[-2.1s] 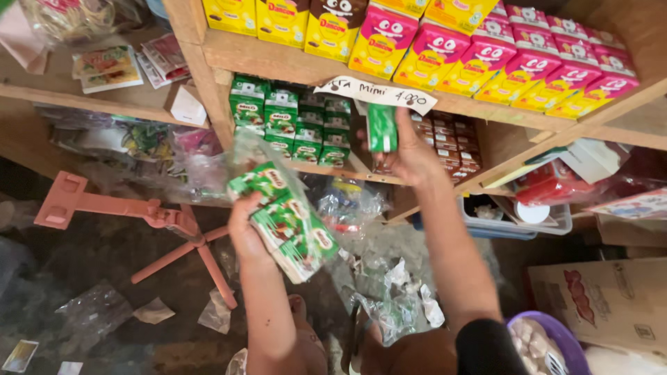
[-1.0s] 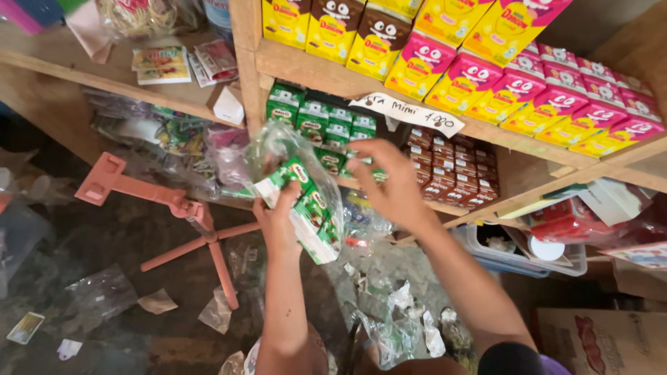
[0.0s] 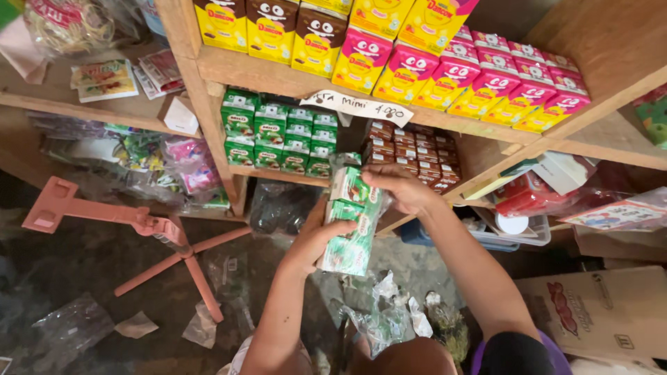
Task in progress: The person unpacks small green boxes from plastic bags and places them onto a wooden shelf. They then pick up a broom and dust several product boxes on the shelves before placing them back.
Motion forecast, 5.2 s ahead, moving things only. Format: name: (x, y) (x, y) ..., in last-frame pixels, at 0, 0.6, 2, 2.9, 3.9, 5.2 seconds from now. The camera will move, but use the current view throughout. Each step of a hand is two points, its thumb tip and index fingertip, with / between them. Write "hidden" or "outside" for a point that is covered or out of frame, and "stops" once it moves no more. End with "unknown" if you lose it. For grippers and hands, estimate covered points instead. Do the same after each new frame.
small green Milo carton: (354, 187) (382, 164) (342, 143) (353, 139) stops
small green Milo carton: (349, 222) (335, 214) (246, 191) (310, 195) (333, 207) (395, 227)
small green Milo carton: (345, 256) (337, 248) (272, 217) (334, 221) (363, 222) (403, 254)
clear plastic wrapper: (351, 208) (335, 193) (234, 173) (291, 169) (333, 199) (371, 218)
left hand: (351, 225)/(347, 192) (338, 214)/(330, 195) (247, 193)/(232, 175) (322, 196)/(287, 177) (323, 199)/(324, 195) (356, 209)/(360, 210)
right hand: (365, 177)/(355, 180) (394, 160)/(388, 137) (342, 173)/(332, 125) (394, 194)/(390, 220) (400, 208)/(403, 213) (406, 232)/(398, 220)

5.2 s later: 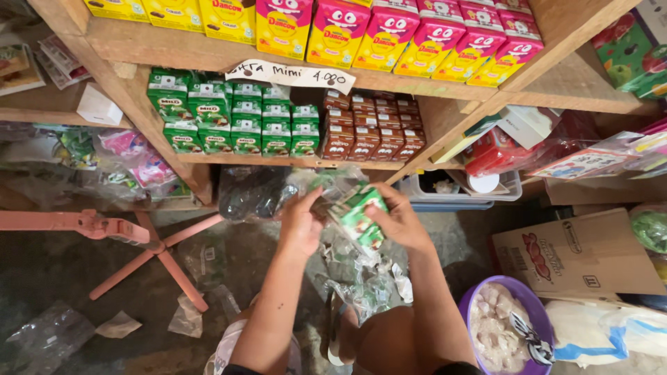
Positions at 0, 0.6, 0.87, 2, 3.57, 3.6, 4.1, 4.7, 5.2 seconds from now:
small green Milo carton: (357, 205) (451, 165) (463, 174) (301, 103) hidden hidden hidden hidden hidden
small green Milo carton: (367, 231) (438, 191) (447, 212) (189, 158) hidden hidden hidden hidden hidden
clear plastic wrapper: (333, 198) (334, 214) (420, 246) hidden hidden hidden hidden hidden hidden
plastic-wrapped pack of green Milo cartons: hidden hidden hidden hidden hidden hidden hidden outside (373, 202)
left hand: (318, 190)/(323, 190) (312, 202)/(321, 197) (404, 242)/(391, 220) (190, 171)/(183, 162) (254, 163)/(247, 149) (256, 163)/(249, 149) (279, 168)/(275, 156) (295, 172)/(290, 169) (352, 220)/(346, 179)
right hand: (368, 209)/(360, 197) (474, 168)/(445, 168) (484, 174)/(457, 169) (298, 118)/(302, 106) (407, 136)/(405, 128) (436, 133)/(436, 126) outside outside (371, 218)/(387, 188)

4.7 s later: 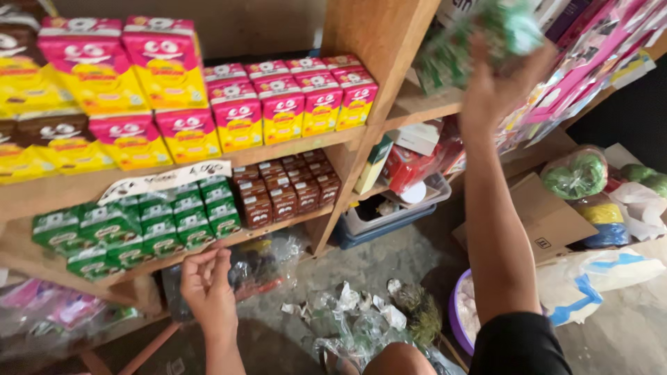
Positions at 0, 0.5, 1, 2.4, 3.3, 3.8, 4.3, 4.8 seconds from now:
plastic-wrapped pack of green Milo cartons: (479, 44) (299, 259) (266, 283) (224, 292) (272, 292) (272, 285) (265, 285) (231, 281)
left hand: (222, 252)/(218, 251) (285, 284)/(267, 245) (287, 292)/(259, 263) (276, 279)/(274, 259) (239, 263)/(243, 248) (250, 291)/(241, 250) (290, 312)/(271, 247) (287, 273)/(259, 252)
right hand: (479, 39)/(521, 28) (302, 275)/(307, 241) (287, 291)/(281, 257) (296, 276)/(297, 271) (279, 275)/(279, 240) (289, 274)/(288, 238) (290, 274)/(282, 259) (284, 277)/(282, 264)

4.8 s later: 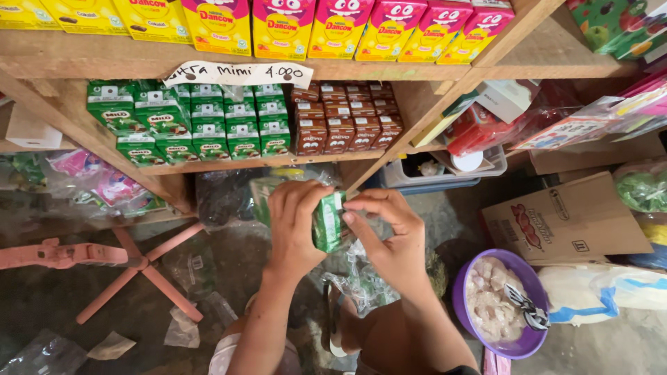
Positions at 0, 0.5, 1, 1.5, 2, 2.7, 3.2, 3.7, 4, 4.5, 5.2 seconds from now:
plastic-wrapped pack of green Milo cartons: (292, 209) (276, 208) (278, 206) (273, 208) (273, 207) (277, 212) (291, 215) (306, 214) (316, 213) (330, 219) (325, 221)
left hand: (345, 214)/(327, 186) (330, 210)/(328, 187) (329, 212)/(335, 192) (336, 210)/(312, 181) (326, 208)/(330, 187) (327, 212)/(326, 185) (335, 217)/(323, 184) (334, 215)/(320, 177) (334, 222)/(320, 178) (360, 236)/(335, 192) (352, 232)/(323, 212)
right hand: (346, 218)/(348, 204) (339, 210)/(343, 200) (352, 210)/(354, 202) (342, 207)/(352, 200) (341, 203)/(359, 189) (343, 210)/(354, 203) (339, 204)/(344, 191) (328, 195)/(329, 195) (331, 206)/(331, 207) (347, 200)/(347, 200) (341, 201)/(340, 193)

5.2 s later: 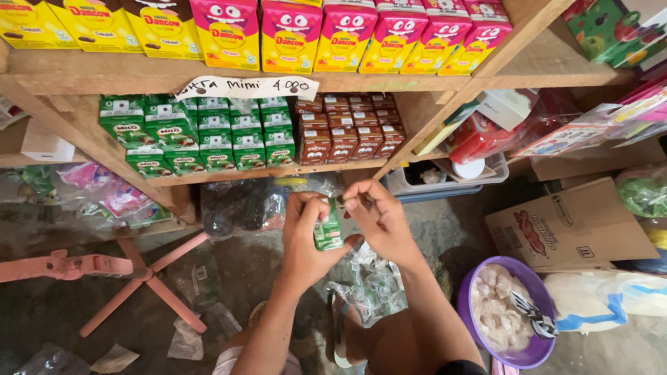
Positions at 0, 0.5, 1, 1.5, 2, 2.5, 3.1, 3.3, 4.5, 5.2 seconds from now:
plastic-wrapped pack of green Milo cartons: (327, 227) (329, 232) (330, 240) (332, 241) (329, 254) (311, 244) (308, 230) (305, 222) (304, 243) (320, 233)
small green Milo carton: hidden hidden hidden hidden (324, 210) (312, 208) (303, 204) (302, 200) (300, 208) (329, 192)
left hand: (355, 237)/(325, 218) (350, 241)/(329, 213) (354, 261)/(329, 226) (336, 256)/(307, 207) (332, 214)/(324, 195) (287, 185)/(302, 197) (273, 193)/(284, 199) (280, 198)/(285, 193) (268, 188)/(290, 195) (314, 196)/(307, 191)
right hand: (342, 206)/(342, 199) (333, 227)/(337, 218) (340, 220)/(339, 230) (349, 209)/(349, 202) (349, 208)/(351, 203) (346, 220)/(351, 215) (340, 209)/(340, 197) (328, 208)/(332, 202) (348, 195)/(349, 181) (348, 190)/(350, 183)

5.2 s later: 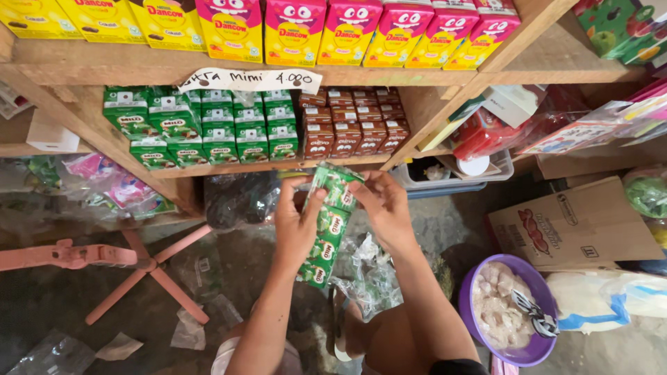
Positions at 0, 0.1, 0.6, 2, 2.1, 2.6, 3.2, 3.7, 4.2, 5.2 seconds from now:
plastic-wrapped pack of green Milo cartons: (325, 227) (324, 227) (312, 229) (361, 231) (365, 231) (355, 257) (354, 240) (343, 228) (328, 241) (259, 216)
small green Milo carton: (336, 186) (336, 186) (329, 193) (356, 210) (360, 209) (356, 222) (351, 209) (353, 192) (357, 196) (397, 188)
left hand: (320, 190)/(313, 185) (316, 184)/(315, 192) (299, 183)/(302, 193) (336, 238)/(332, 230) (339, 235)/(334, 227) (331, 211)/(325, 204) (319, 204)/(314, 198) (329, 196)/(326, 181) (321, 191)/(327, 191) (212, 172)/(217, 173)
right hand: (355, 186)/(357, 178) (356, 185)/(358, 179) (345, 196)/(345, 188) (365, 211)/(355, 187) (367, 206)/(358, 187) (359, 213)/(360, 199) (361, 194)/(361, 187) (367, 182)/(372, 176) (358, 202)/(371, 188) (389, 200)/(408, 187)

